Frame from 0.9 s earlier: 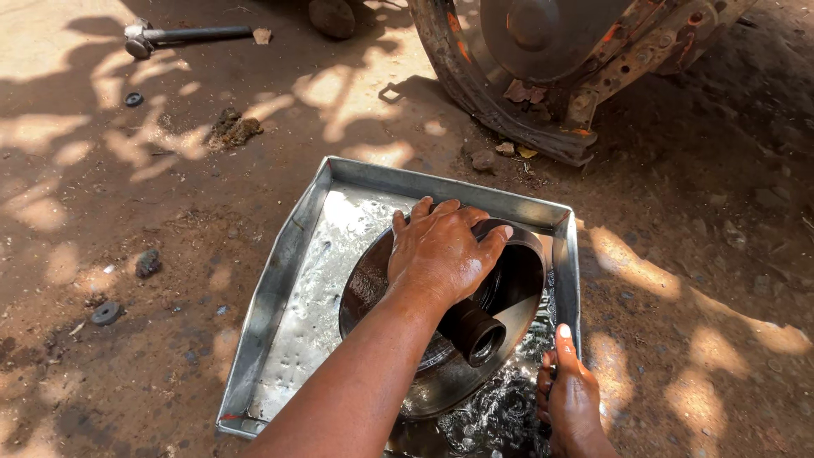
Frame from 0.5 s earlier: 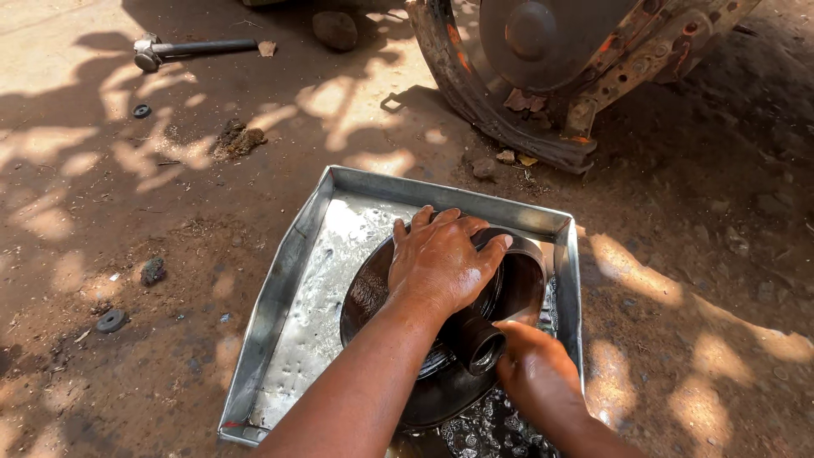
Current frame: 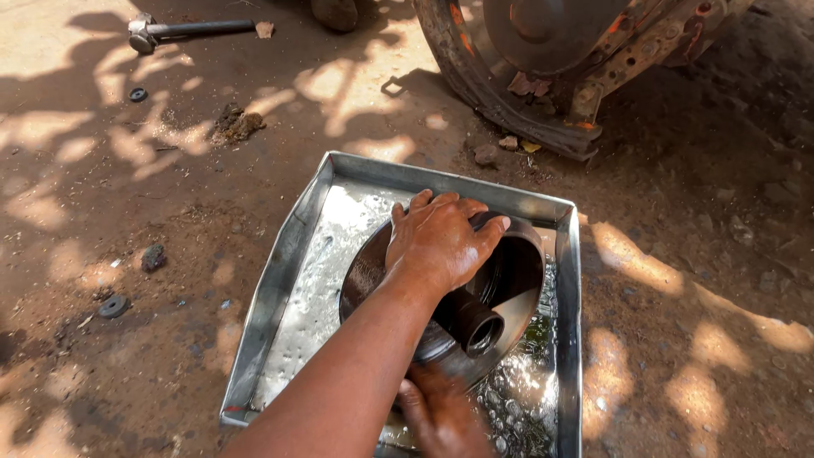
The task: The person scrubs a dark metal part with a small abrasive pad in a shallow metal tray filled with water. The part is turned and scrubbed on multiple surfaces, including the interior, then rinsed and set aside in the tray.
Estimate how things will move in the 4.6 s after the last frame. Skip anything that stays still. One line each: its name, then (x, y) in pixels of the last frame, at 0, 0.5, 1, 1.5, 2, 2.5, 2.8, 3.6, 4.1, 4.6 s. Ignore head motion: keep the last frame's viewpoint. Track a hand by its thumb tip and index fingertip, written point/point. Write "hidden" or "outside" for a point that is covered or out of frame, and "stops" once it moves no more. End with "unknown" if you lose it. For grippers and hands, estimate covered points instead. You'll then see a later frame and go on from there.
dark round metal part with central tube: (441, 309) (442, 304) (441, 308) (443, 308) (441, 308) (463, 305) (459, 305) (454, 302) (450, 303) (447, 291)
small dark abrasive pad: hidden hidden (505, 333) (473, 324) (470, 326) (520, 364) (520, 321) (480, 341) (492, 336) (484, 317)
left hand: (505, 223)/(478, 209) (504, 223)/(480, 208) (513, 228)/(487, 211) (503, 219)/(477, 203) (516, 228)/(488, 210) (541, 226)/(513, 212) (537, 225)/(510, 216) (524, 222)/(498, 209) (522, 221)/(497, 210) (510, 220)/(485, 209)
right hand: (414, 382)/(433, 344) (475, 440)/(462, 382) (496, 345)/(497, 318) (468, 291)/(469, 294) (477, 298)/(484, 286) (525, 350)/(515, 355) (499, 339)/(513, 355) (476, 388)/(492, 345) (482, 331)/(464, 334) (531, 285)/(470, 320)

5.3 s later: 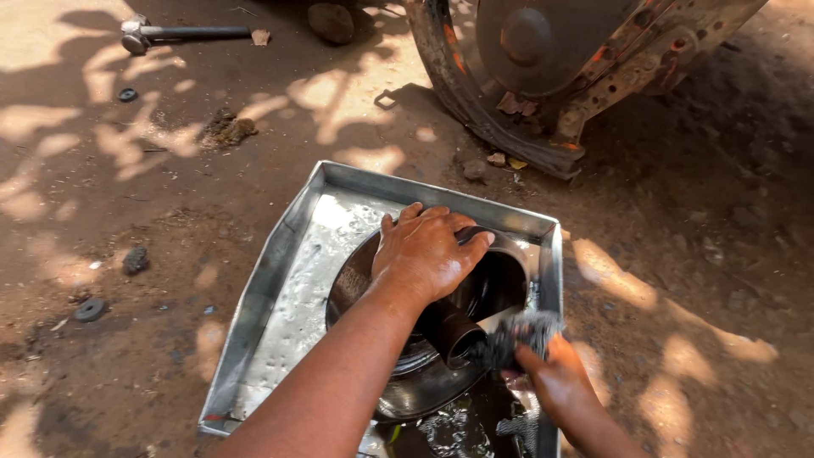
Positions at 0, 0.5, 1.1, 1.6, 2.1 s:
small dark abrasive pad: (521, 338) (524, 344) (504, 360) (479, 363) (516, 359)
left hand: (490, 240)/(469, 224) (497, 248)/(473, 230) (501, 253)/(477, 233) (500, 253)/(476, 235) (505, 253)/(483, 233)
right hand: (508, 347)/(503, 345) (526, 328)/(511, 314) (501, 340)/(494, 339) (464, 350)/(466, 368) (500, 338)/(510, 356)

